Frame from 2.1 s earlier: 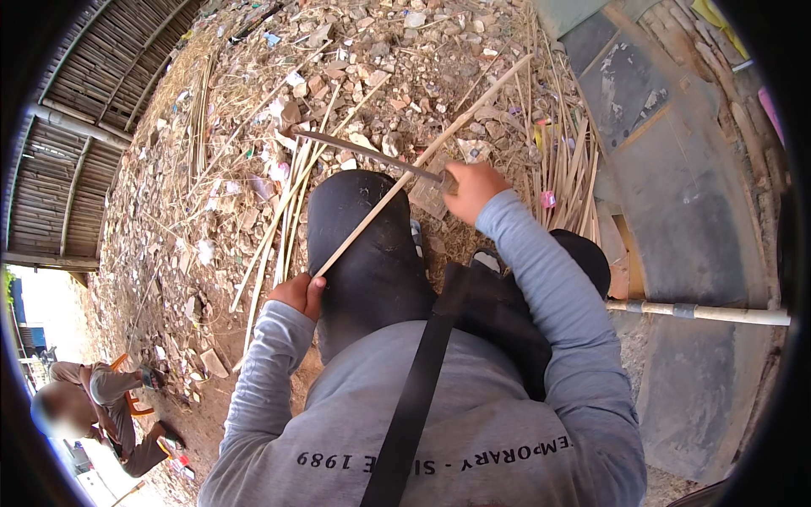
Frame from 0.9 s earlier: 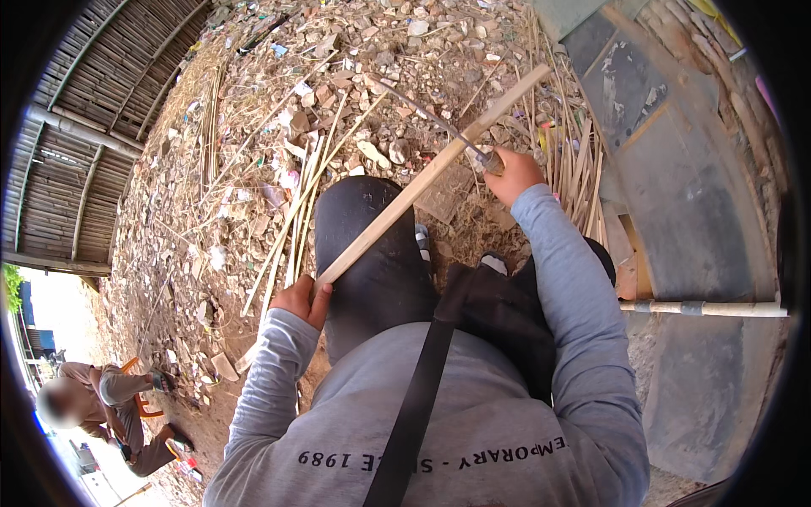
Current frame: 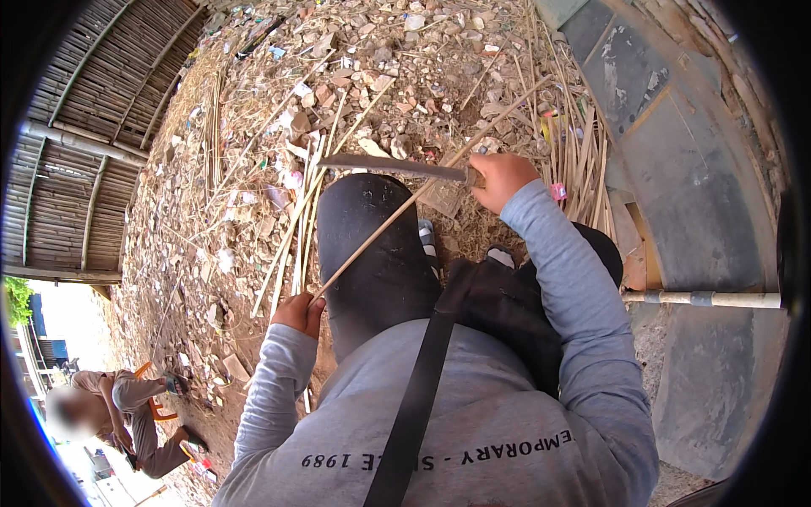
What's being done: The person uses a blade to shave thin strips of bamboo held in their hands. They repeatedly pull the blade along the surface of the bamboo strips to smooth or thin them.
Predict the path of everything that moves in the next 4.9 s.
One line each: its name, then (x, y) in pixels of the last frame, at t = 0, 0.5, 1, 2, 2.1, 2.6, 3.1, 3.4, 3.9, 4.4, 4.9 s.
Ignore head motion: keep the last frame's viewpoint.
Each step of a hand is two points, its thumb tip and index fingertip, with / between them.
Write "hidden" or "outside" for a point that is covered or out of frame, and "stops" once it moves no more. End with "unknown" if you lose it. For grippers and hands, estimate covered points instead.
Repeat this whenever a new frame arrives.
long metal knife: (398, 166) (426, 118) (381, 181) (395, 160) (405, 160) (409, 134) (384, 175) (390, 164) (445, 124) (469, 98) (441, 108)
flat bamboo strip: (430, 183) (432, 179) (428, 176) (423, 175) (427, 174) (420, 167) (427, 170) (427, 164) (432, 164) (432, 169) (427, 164)
left hand: (321, 301)/(311, 309) (323, 295)/(311, 306) (326, 295)/(314, 304) (327, 290)/(313, 302) (330, 288)/(315, 300) (328, 282)/(316, 294) (328, 282)/(316, 292) (328, 282)/(317, 292) (331, 279)/(318, 288) stops
right hand: (474, 190)/(476, 169) (479, 170)/(486, 155) (462, 197)/(464, 178) (464, 184)/(469, 170) (464, 187)/(470, 172) (471, 174)/(477, 162) (465, 189)/(462, 167) (467, 180)/(469, 168) (489, 165)/(489, 153) (503, 151)/(508, 136) (482, 159)/(491, 149)

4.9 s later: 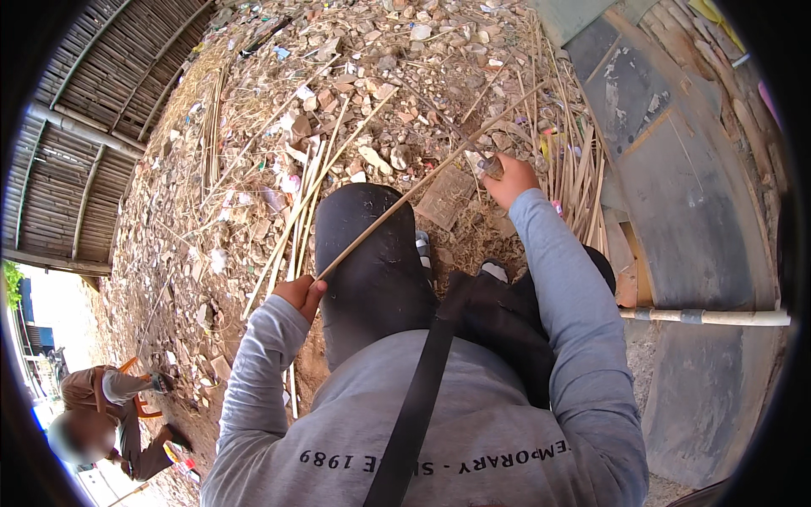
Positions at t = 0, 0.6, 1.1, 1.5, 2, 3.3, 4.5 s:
long metal knife: (446, 120) (432, 135) (380, 207) (374, 201) (404, 163) (423, 158) (440, 134)
flat bamboo strip: (430, 176) (430, 167) (428, 174) (429, 170) (425, 174) (411, 196) (413, 201)
left hand: (323, 282)/(311, 292) (328, 283)/(317, 295) (334, 286)/(319, 300) (340, 291)/(318, 300) (328, 299)/(311, 304) (297, 303)/(290, 316) (297, 302)/(285, 311)
right hand: (484, 173)/(492, 163) (472, 183)/(483, 168) (451, 211)/(464, 198) (449, 209)/(458, 198) (466, 196)/(474, 185) (483, 195)/(488, 185) (489, 179)/(493, 169)

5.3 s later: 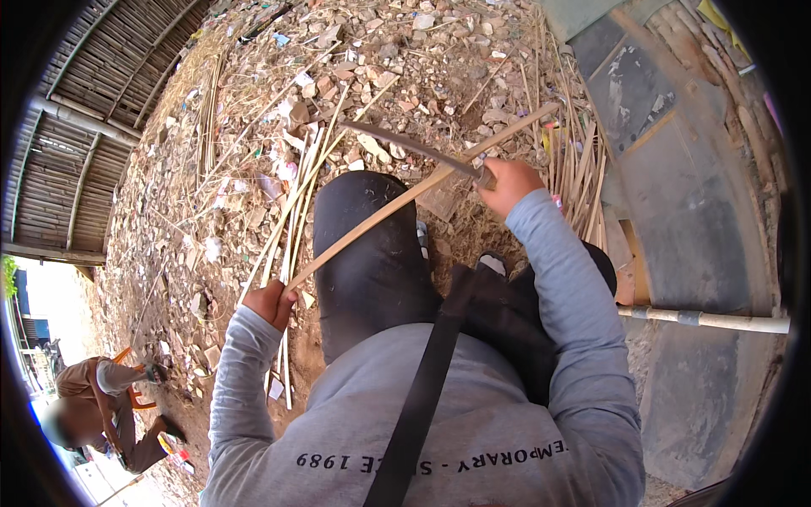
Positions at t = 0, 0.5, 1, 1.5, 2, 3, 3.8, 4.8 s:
long metal knife: (418, 147) (451, 115) (416, 142) (477, 121) (436, 131) (482, 68) (405, 113) (389, 162)
left hand: (294, 291)/(281, 298) (294, 287)/(282, 295) (294, 290)/(279, 298) (297, 287)/(283, 296) (295, 288)/(279, 299) (284, 309)/(268, 315) (311, 295)/(297, 306) (310, 287)/(299, 299)
right hand: (481, 188)/(487, 171) (493, 168)/(500, 158) (478, 184)/(484, 166) (500, 167)/(508, 159) (485, 173)/(489, 160) (476, 148)/(479, 142) (473, 161)/(478, 131) (464, 195)/(467, 178)

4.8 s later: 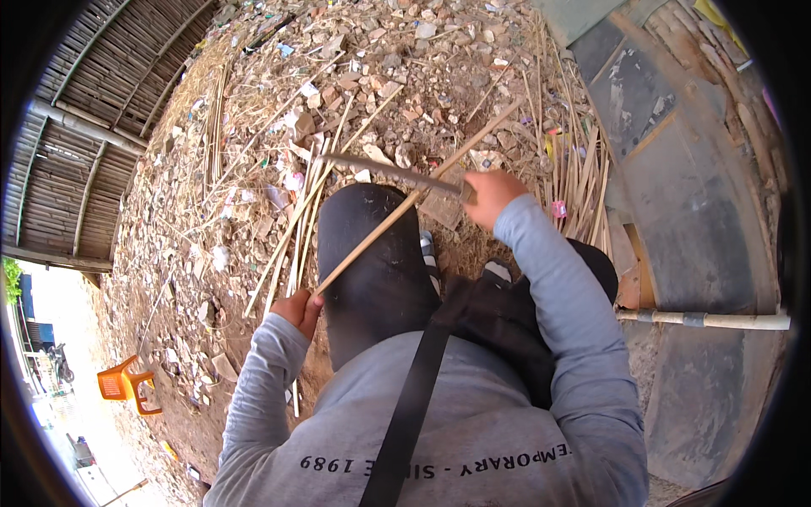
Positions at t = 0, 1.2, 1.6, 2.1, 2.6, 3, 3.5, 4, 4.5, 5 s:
long metal knife: (395, 172) (445, 150) (449, 143) (391, 170) (455, 140) (465, 135) (457, 136) (425, 131) (403, 153) (374, 198)
flat bamboo strip: (418, 193) (412, 200) (415, 197) (409, 191) (418, 193) (418, 197) (416, 196) (413, 175) (407, 175) (409, 189)
left hand: (318, 296)/(307, 308) (315, 290)/(303, 301) (317, 290)/(308, 300) (321, 292)/(312, 302) (321, 289)/(308, 300) (319, 289)/(305, 299) (320, 288)/(304, 299) (323, 292)/(315, 300) (335, 305)/(335, 325) (346, 302)/(330, 313)
right hand: (469, 204)/(472, 188) (479, 185)/(483, 171) (481, 184)/(487, 167) (461, 201)/(461, 175) (485, 181)/(490, 171) (488, 183)/(491, 171) (484, 182)/(487, 168) (475, 185)/(483, 162) (464, 194)/(476, 173) (457, 212)/(458, 196)

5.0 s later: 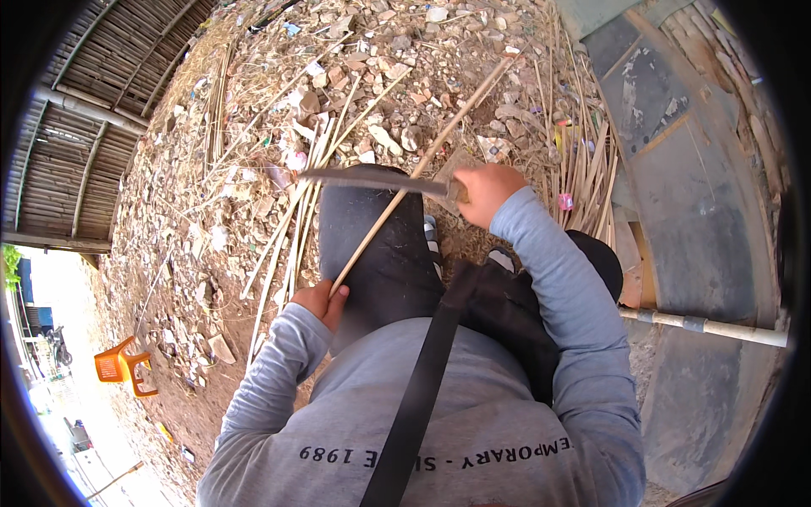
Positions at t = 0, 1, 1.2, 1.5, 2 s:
long metal knife: (380, 180) (420, 158) (426, 155) stops
flat bamboo strip: (417, 172) (380, 236) stops
left hand: (347, 286)/(331, 297) (329, 286)/(304, 241) (331, 282)/(310, 233) (330, 284)/(314, 234) (331, 283)/(316, 232)
right hand: (465, 199)/(467, 182) (485, 193)/(487, 174) stops

